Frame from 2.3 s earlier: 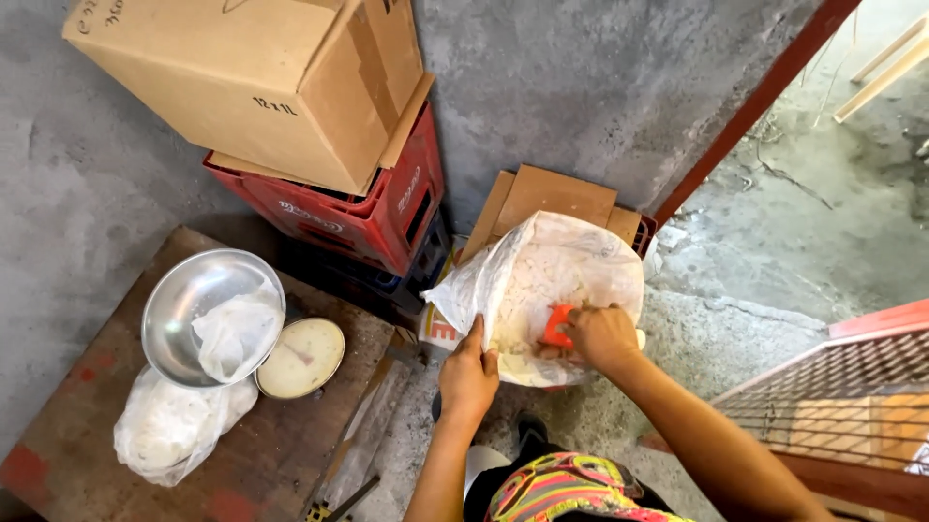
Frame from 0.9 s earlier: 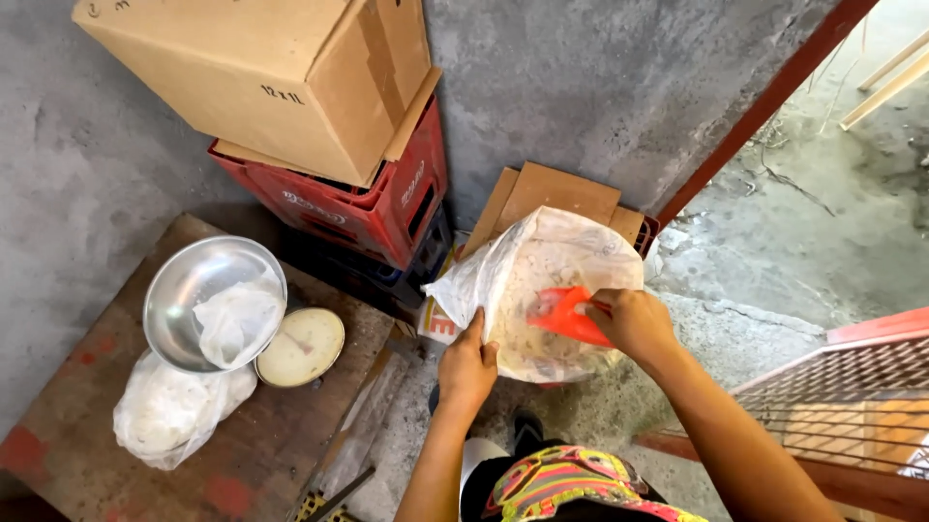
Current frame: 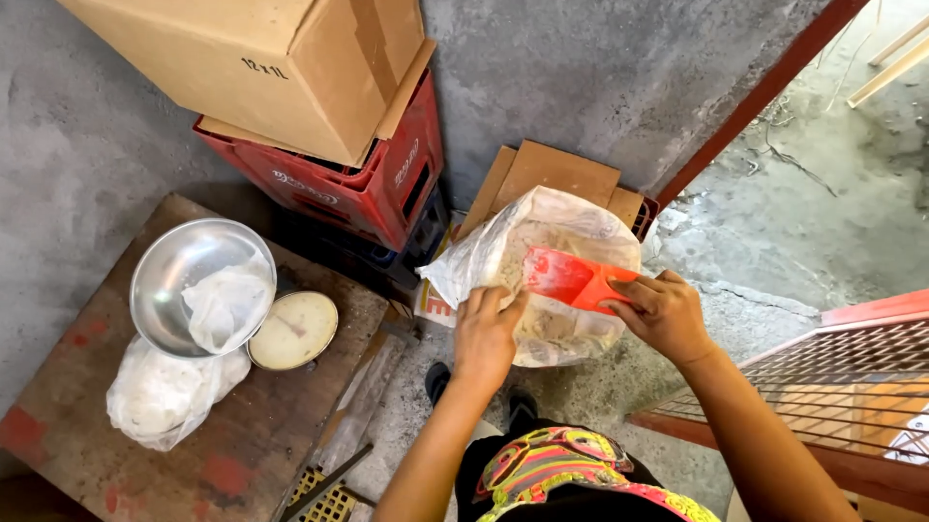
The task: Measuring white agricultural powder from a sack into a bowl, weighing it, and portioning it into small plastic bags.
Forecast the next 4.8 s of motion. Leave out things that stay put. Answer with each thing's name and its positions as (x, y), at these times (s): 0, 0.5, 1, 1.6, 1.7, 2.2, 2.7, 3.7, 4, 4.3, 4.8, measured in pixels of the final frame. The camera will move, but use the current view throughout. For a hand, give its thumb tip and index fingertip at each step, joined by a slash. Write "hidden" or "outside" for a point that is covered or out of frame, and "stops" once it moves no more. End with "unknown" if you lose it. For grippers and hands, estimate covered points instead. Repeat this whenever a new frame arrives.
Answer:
red plastic scoop: (578, 281) (610, 282) (614, 267) (602, 272) (605, 274) (593, 279) (589, 279) (578, 278) (577, 275) (581, 272) (580, 280)
left hand: (502, 319)/(519, 286) (546, 316)/(561, 312) (554, 304)/(587, 279) (528, 308)/(530, 302) (537, 303)/(533, 301) (524, 308)/(547, 269) (543, 305)/(564, 271) (524, 295)/(535, 269) (527, 303)/(529, 299) (524, 294)/(529, 276) (529, 289)/(525, 269)
right hand: (607, 302)/(615, 284) (644, 307)/(631, 286) (644, 294)/(637, 270) (637, 300)/(629, 277) (637, 298)/(631, 275) (621, 302)/(623, 281) (611, 301)/(611, 277) (601, 299)/(606, 278) stops

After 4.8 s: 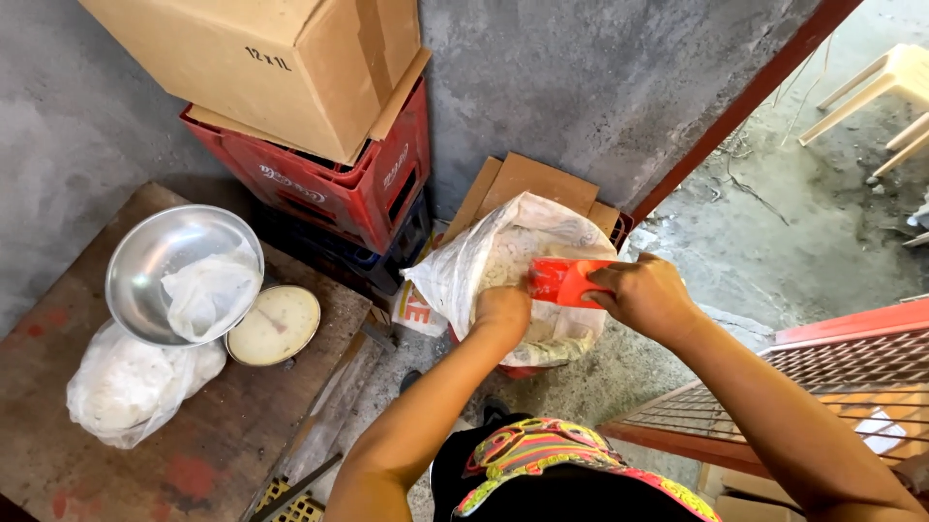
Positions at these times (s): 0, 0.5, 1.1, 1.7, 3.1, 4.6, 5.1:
red plastic scoop: (570, 281) (567, 296) (568, 300) (569, 289) (573, 278) (540, 297) (529, 285)
left hand: (517, 293)/(513, 273) (520, 304)/(550, 276) (518, 289)/(529, 284) (510, 290)/(517, 286) (516, 321)/(520, 297) (503, 317)/(489, 276) (488, 321)/(479, 311)
right hand: (590, 301)/(595, 282) (590, 307)/(589, 290) (597, 308)/(591, 290) (607, 299)/(600, 280) (596, 299)/(600, 280) (555, 307)/(561, 298) (543, 294)/(551, 286)

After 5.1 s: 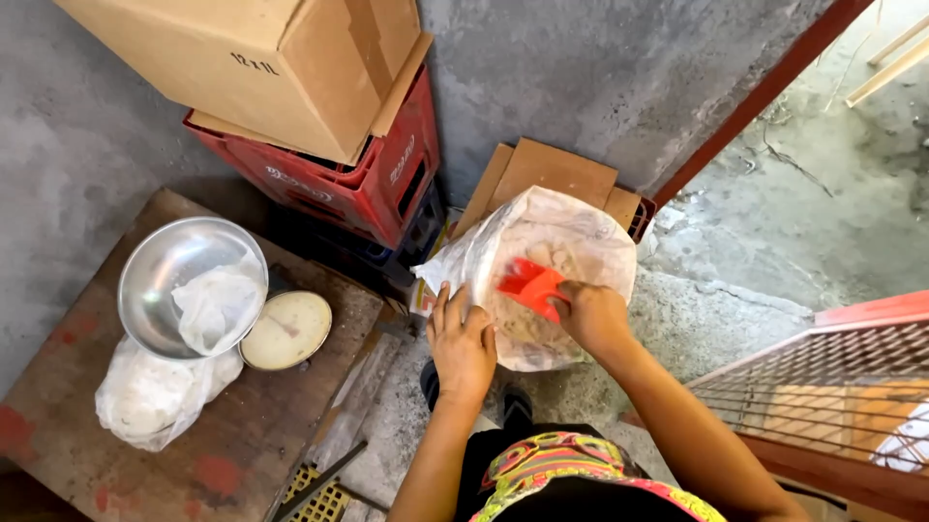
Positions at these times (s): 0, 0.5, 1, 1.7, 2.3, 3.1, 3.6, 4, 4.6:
red plastic scoop: (536, 287) (546, 284) (509, 296) (546, 303) (551, 271) (544, 270) (556, 309) (540, 291) (547, 308)
left hand: (493, 327)/(483, 317) (483, 331)/(470, 343) stops
right hand: (550, 297)/(559, 288) (564, 300)/(570, 289) (522, 304)/(528, 300) (561, 306)/(576, 306) (576, 282)/(568, 275) (556, 274)/(569, 272) (566, 309)/(574, 306) (552, 296)/(564, 293) (564, 313)/(576, 312)

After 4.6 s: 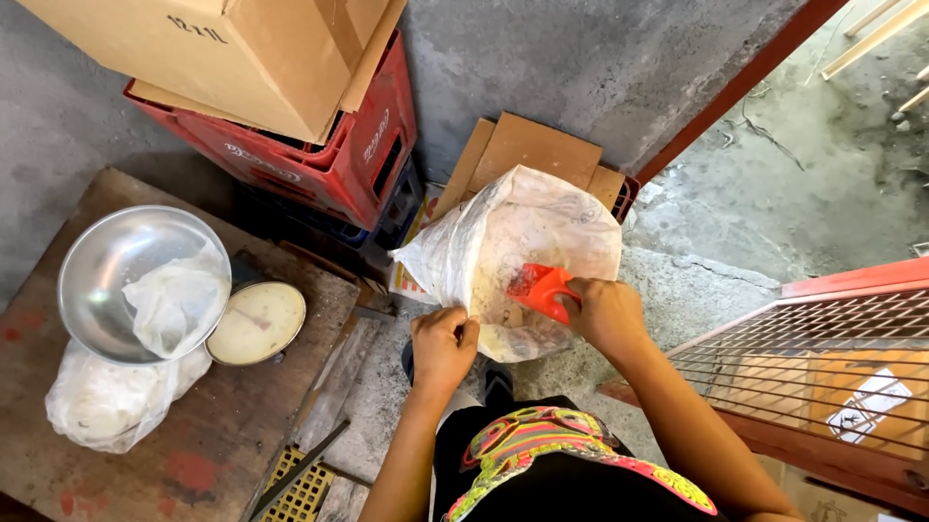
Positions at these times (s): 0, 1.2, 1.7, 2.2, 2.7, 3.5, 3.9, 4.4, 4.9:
red plastic scoop: (543, 291) (536, 285) (516, 267) (265, 275) (135, 294) (208, 260) (438, 241) (574, 282) (535, 270)
small clear plastic bag: (174, 304) (174, 304) (174, 304) (194, 281) (151, 293) (171, 294) stops
left hand: (475, 319)/(465, 329) (468, 318)/(457, 330) (385, 309)/(373, 320) (140, 305)/(152, 301) (114, 299)/(97, 279) (85, 318)/(43, 290) (291, 333)/(271, 307) (473, 330)/(451, 299) (474, 328)/(455, 303)
right hand: (560, 297)/(573, 295) (560, 297)/(567, 284) (555, 275)/(566, 250) (302, 269)/(312, 242) (173, 297)/(145, 275) (246, 278)/(254, 250) (476, 258)/(487, 238) (594, 290)/(605, 284) (550, 275)/(562, 272)

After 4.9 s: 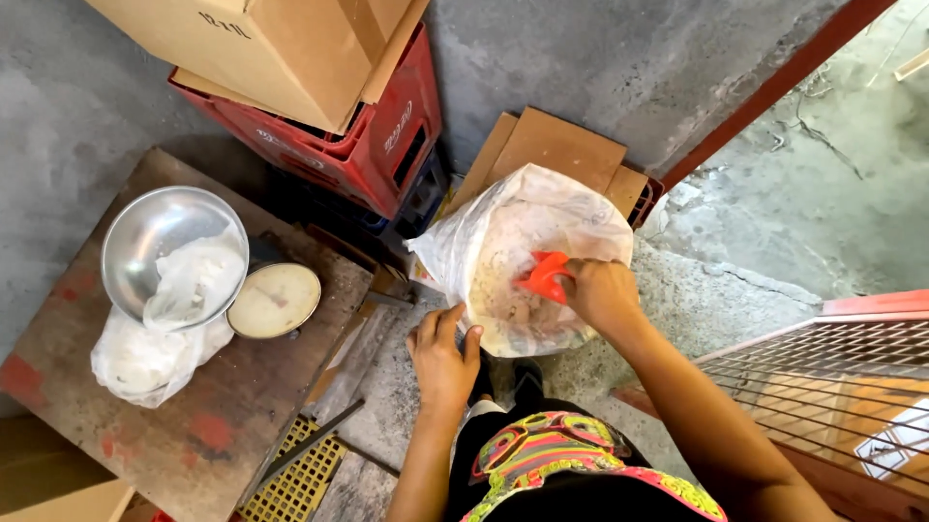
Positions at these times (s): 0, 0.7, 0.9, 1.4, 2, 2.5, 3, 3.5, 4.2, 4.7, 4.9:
red plastic scoop: (546, 276) (542, 282) (552, 294) (520, 282) (539, 286) (552, 314) (353, 303) (208, 285) (154, 270) (141, 270) (145, 265)
small clear plastic bag: (195, 281) (195, 281) (195, 281) (195, 281) (195, 281) (195, 281) (198, 285) (212, 259) (215, 261) (210, 257) (208, 257)
left hand: (478, 330)/(460, 305) (473, 321)/(457, 325) (474, 319)/(458, 327) (471, 322)/(459, 326) (477, 324)/(465, 328) (450, 337)/(440, 341) (158, 328)/(142, 317) (157, 285)/(128, 256) (150, 305)/(164, 284) (157, 303)/(139, 267) (158, 303)/(136, 267)
right hand: (560, 282)/(573, 279) (560, 289)/(568, 282) (569, 300)/(585, 302) (537, 293)/(547, 285) (561, 299)/(570, 288) (594, 327)/(601, 306) (395, 302)/(399, 275) (227, 276)/(240, 252) (169, 272)/(188, 253) (179, 275)/(183, 265) (169, 271)/(187, 255)

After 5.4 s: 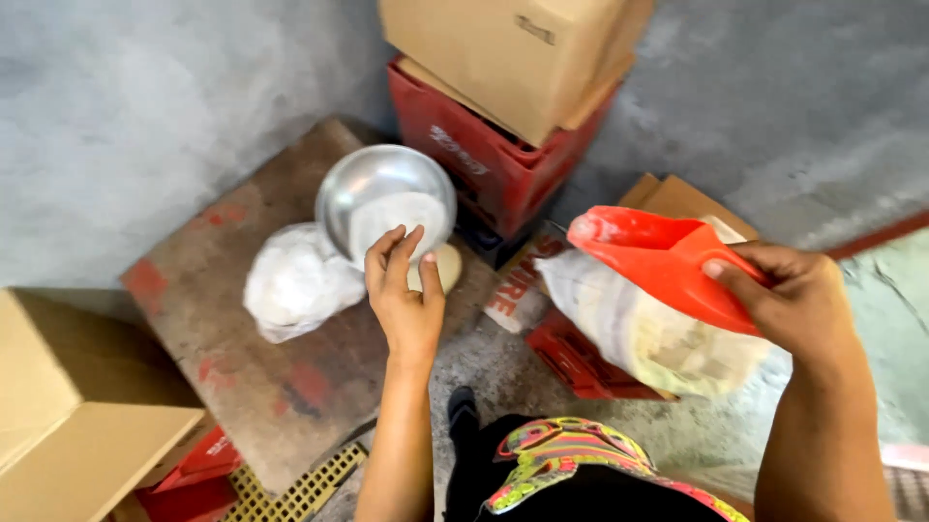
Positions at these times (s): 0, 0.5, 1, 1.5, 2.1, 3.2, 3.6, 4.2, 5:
red plastic scoop: (668, 262) (779, 362) (695, 357) (710, 339) (704, 358) (727, 340) (705, 326) (701, 334) (776, 324)
white woven sack of powder: (665, 312) (665, 312) (686, 306) (698, 309) (705, 308) (719, 311) (725, 306) (748, 318) (766, 345)
left hand: (426, 255)/(418, 230) (662, 354)/(640, 345) (658, 370)/(643, 382) (660, 370)/(644, 387) (667, 374)/(652, 388) (666, 374)/(652, 385) (666, 372)/(651, 386) (665, 378)/(650, 390) (593, 326)/(579, 331)
right hand: (711, 267)/(714, 257) (815, 372)/(817, 364) (714, 364)/(718, 353) (739, 348)/(741, 341) (732, 368)/(736, 367) (752, 353)/(761, 350) (731, 341)/(737, 330) (724, 345)/(727, 331) (830, 337)/(832, 315)

